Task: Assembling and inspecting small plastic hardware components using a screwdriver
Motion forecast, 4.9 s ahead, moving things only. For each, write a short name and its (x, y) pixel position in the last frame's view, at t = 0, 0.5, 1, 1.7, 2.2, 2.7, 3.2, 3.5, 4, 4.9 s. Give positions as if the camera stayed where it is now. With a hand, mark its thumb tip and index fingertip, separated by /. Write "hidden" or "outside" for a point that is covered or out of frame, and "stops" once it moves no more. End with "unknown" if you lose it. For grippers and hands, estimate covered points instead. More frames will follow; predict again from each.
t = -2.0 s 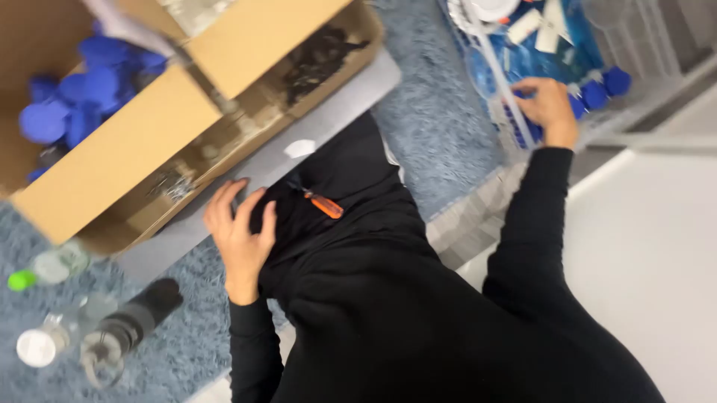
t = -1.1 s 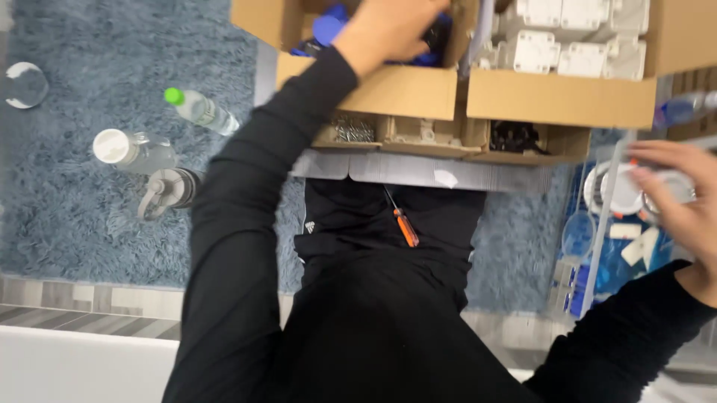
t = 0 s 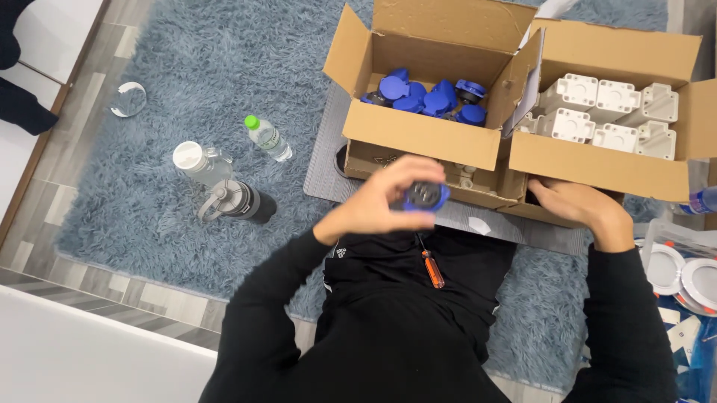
blue socket with flip lid and black core: (425, 195) (425, 213) (428, 210) (429, 211) (433, 209) stops
thin black rubber gasket: hidden hidden hidden (542, 201) (462, 220) (448, 222) (445, 223) (444, 223) (442, 237) (444, 220)
left hand: (430, 220)/(442, 181) (427, 235)/(435, 198) (429, 234)/(429, 196) (430, 232)/(429, 195) (436, 232)/(434, 196) (432, 221)/(438, 218) (432, 224)/(436, 220) (427, 223)/(443, 223) (434, 240)/(441, 233) (427, 223)/(431, 224)
right hand: (530, 175)/(525, 167) (527, 187)/(532, 182) (529, 189)/(527, 187) (560, 208)/(554, 202) (483, 222)/(480, 214) (454, 228)/(458, 216) (451, 230)/(460, 216) (441, 232)/(449, 222) (450, 239)/(453, 235) (452, 228)/(451, 228)

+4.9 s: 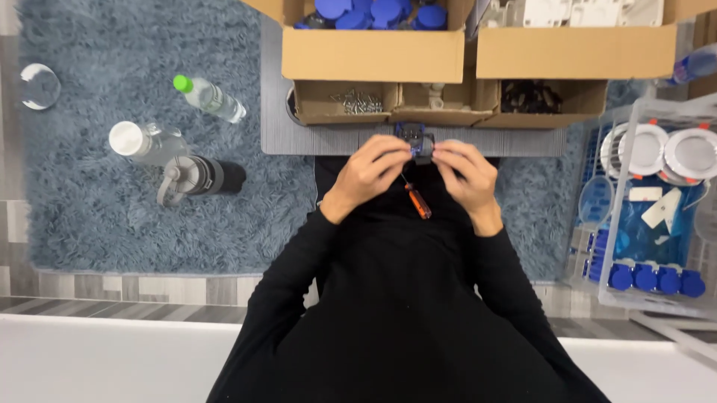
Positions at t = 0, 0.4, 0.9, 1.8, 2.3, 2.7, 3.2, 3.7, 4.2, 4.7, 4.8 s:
blue socket with flip lid and black core: (410, 137) (412, 140) (408, 140) (410, 143) (406, 142) (406, 138) (405, 139) (405, 142) (400, 145) (378, 155) (381, 158)
thin black rubber gasket: (423, 149) (413, 140) (408, 140) (410, 146) (407, 148) (405, 143) (406, 142) (406, 146) (401, 149) (383, 154) (387, 157)
white plastic socket housing: hidden hidden hidden hidden hidden hidden hidden hidden outside (440, 155) (423, 159)
left hand: (405, 156)/(410, 156) (399, 144)/(405, 142) (397, 144)/(401, 141) (396, 155)/(399, 152) (413, 163)/(396, 132) (412, 161)/(393, 126) (411, 161)/(395, 125) (413, 165)/(396, 127) (411, 167)/(394, 129) (389, 181)/(369, 133) (394, 184)/(374, 136)
right hand: (433, 155)/(433, 155) (425, 144)/(424, 143) (420, 143)/(420, 141) (428, 150)/(421, 150) (424, 149)/(417, 152) (426, 151)/(418, 149) outside outside outside (438, 175)/(458, 136) (421, 182)/(432, 145)

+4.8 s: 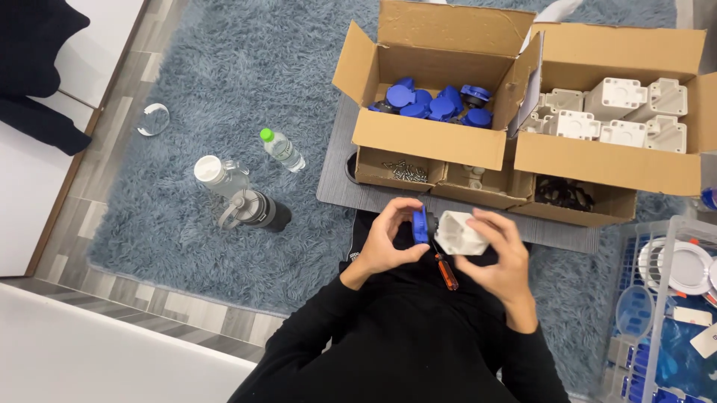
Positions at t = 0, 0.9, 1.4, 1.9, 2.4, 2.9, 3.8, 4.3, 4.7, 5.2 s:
blue socket with flip lid and black core: (423, 225) (429, 230) (428, 237) (415, 245) (413, 235) (410, 234) (406, 232) (406, 229) (408, 230) (417, 240)
white plastic socket housing: (460, 233) (453, 232) (448, 237) (432, 239) (427, 231) stops
small white threaded plug: hidden hidden hidden hidden hidden hidden (475, 175) (443, 232) (439, 235) (442, 239)
left hand: (431, 250)/(420, 206) (439, 253)/(432, 211) (433, 261)/(429, 217) (431, 263)/(432, 214) (427, 244)/(426, 216) (428, 241)/(426, 216) (422, 235)/(422, 214) (422, 229)/(422, 211) (425, 234)/(423, 211) (436, 255)/(427, 220)
right hand: (455, 253)/(471, 222) (447, 246)/(451, 226) (442, 251)/(443, 231) (418, 263)/(429, 231) (454, 180)/(472, 185) (439, 153)/(459, 172) (473, 182)/(469, 169) (443, 240)/(442, 229) (438, 243)/(437, 234) (442, 244)/(443, 237)

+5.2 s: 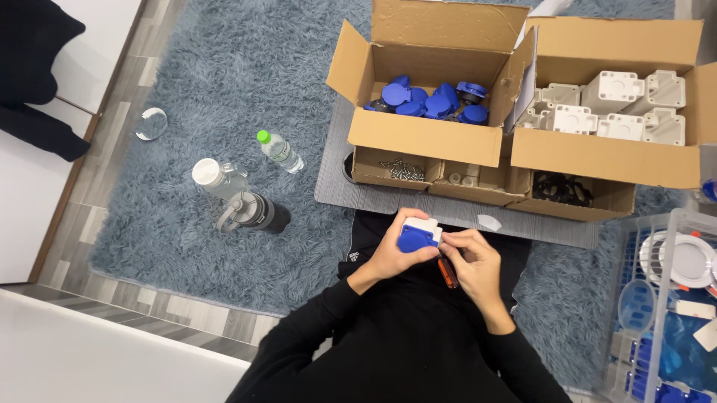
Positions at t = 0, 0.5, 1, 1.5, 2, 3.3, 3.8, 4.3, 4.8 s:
orange-handled screwdriver: (445, 269) (445, 269) (445, 269) (445, 269) (431, 260) (373, 155) (394, 156) (467, 173) (480, 174)
blue socket with flip lid and black core: (416, 238) (427, 265) (421, 251) (432, 238) (438, 219) (433, 207) stops
white plastic socket housing: (425, 227) (428, 246) (428, 235) (438, 227) (426, 212) (418, 212) stops
left hand: (434, 254)/(425, 219) (443, 278)/(438, 236) (440, 270)/(434, 225) (450, 257)/(445, 220) (443, 238)/(433, 195) (443, 226)/(421, 188) (440, 223)/(417, 188) (413, 183)/(396, 160) (405, 163)/(409, 153)
right hand: (441, 243)/(441, 236) (451, 234)/(439, 251) (451, 247)/(441, 250) (454, 248)/(437, 260) (440, 282)/(440, 263) (444, 179)/(459, 168) (455, 178)/(471, 169) (546, 197)/(570, 193) (559, 195)/(580, 191)

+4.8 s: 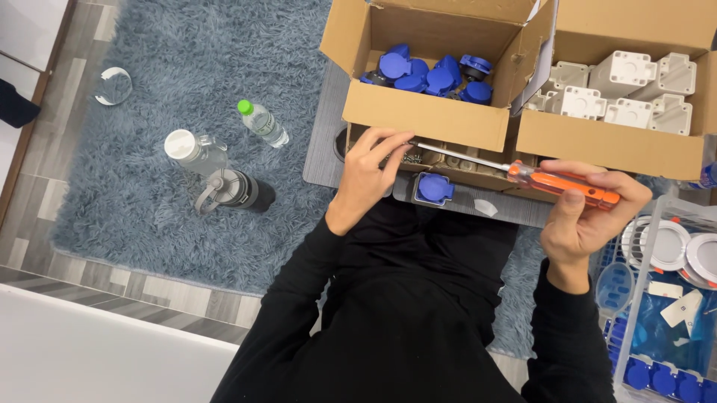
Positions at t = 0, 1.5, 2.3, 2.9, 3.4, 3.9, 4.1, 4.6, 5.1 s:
orange-handled screwdriver: (523, 174) (536, 173) (533, 167) (507, 149) (487, 147) (486, 150) stops
small metal screw: (412, 142) (418, 152) (448, 200) (453, 177) hidden hidden hidden hidden hidden
left hand: (406, 144)/(411, 133) (412, 150)/(423, 142) (455, 207)/(458, 189) (448, 205)/(440, 188) stops
right hand: (576, 186)/(597, 182) (597, 186)/(618, 174) (546, 159)/(604, 113) (509, 143)/(551, 104) (498, 150)/(508, 102) (467, 135)/(499, 101) (482, 146)/(495, 101) (469, 145)/(481, 111) (470, 152)/(478, 107)

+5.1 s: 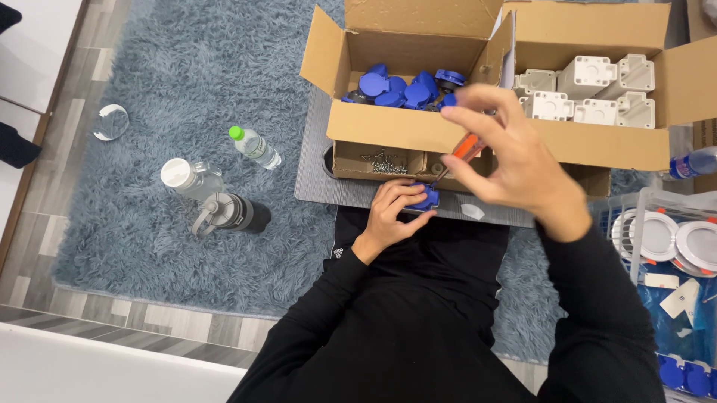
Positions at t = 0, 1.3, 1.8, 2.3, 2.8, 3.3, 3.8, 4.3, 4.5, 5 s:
right hand: (448, 158)/(449, 116) (463, 172)/(444, 127) (432, 156)/(447, 123) (451, 161)/(441, 125) (431, 158)/(439, 120) (446, 172)/(443, 125) (432, 163)/(437, 119) (439, 164)/(440, 126) (434, 153)/(442, 126) (467, 175)/(440, 136)

